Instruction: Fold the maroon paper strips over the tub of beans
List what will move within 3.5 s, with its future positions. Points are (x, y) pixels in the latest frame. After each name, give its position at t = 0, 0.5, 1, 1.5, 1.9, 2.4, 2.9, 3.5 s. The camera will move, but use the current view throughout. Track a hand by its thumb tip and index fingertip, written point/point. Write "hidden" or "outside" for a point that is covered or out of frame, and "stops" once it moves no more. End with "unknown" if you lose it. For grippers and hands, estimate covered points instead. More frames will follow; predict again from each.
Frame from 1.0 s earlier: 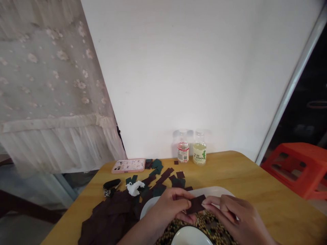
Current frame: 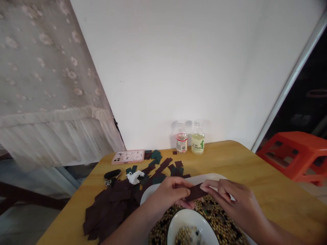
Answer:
right hand: (208, 187)/(228, 206) (208, 187)/(231, 207) (208, 187)/(229, 208) (206, 188)/(227, 208) (204, 190)/(223, 205) (205, 188)/(220, 196) (204, 188)/(225, 200) (206, 186)/(229, 203)

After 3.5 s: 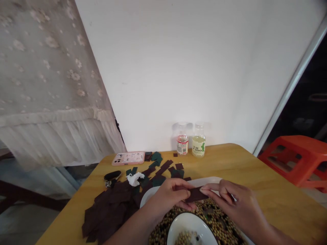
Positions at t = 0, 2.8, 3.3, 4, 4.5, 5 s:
maroon paper strip: (196, 195) (196, 196) (197, 197) (192, 197) (191, 185) (191, 185)
left hand: (194, 195)/(197, 190) (195, 196)/(196, 192) (194, 197)/(195, 191) (192, 194)/(196, 190) (188, 185)/(189, 181) (189, 185)/(190, 181)

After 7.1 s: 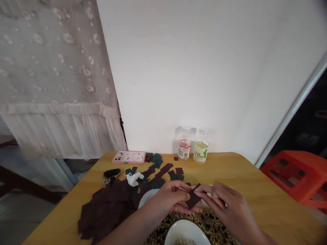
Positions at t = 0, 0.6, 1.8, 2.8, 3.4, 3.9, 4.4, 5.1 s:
right hand: (202, 192)/(220, 211) (203, 193)/(218, 211) (203, 194)/(218, 212) (202, 193)/(215, 210) (202, 194)/(214, 212) (201, 196)/(207, 208) (201, 195)/(215, 212) (202, 193)/(216, 208)

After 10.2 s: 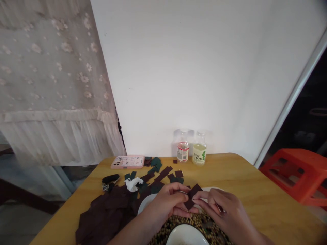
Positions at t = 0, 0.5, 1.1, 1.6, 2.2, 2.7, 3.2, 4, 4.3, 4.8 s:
maroon paper strip: (192, 196) (192, 196) (192, 196) (192, 196) (192, 194) (193, 200) (194, 204) stops
left hand: (191, 198)/(189, 192) (191, 197)/(189, 191) (190, 197)/(189, 191) (190, 197)/(189, 191) (190, 195)/(188, 190) (191, 199)/(192, 194) stops

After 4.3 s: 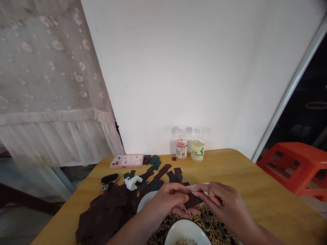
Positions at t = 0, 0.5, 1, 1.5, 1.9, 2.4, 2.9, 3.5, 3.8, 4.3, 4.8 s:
maroon paper strip: (193, 200) (192, 199) (190, 197) (190, 199) (193, 197) (191, 199) (191, 198) (191, 197) (192, 198) (193, 195) (190, 192)
left hand: (191, 198)/(192, 193) (191, 197)/(191, 192) (190, 194)/(190, 190) (191, 197)/(191, 192) (191, 196)/(192, 192) (191, 196)/(192, 192) (191, 195)/(190, 189) (191, 199)/(189, 190) (192, 200)/(190, 192) (191, 198)/(190, 190) (187, 195)/(189, 187)
right hand: (199, 192)/(218, 208) (200, 191)/(218, 208) (200, 192)/(217, 209) (198, 195)/(211, 211) (201, 191)/(216, 209) (198, 197)/(215, 214) (199, 192)/(210, 208) (200, 193)/(213, 210) (200, 195)/(213, 212) (201, 188)/(217, 208) (201, 188)/(220, 208)

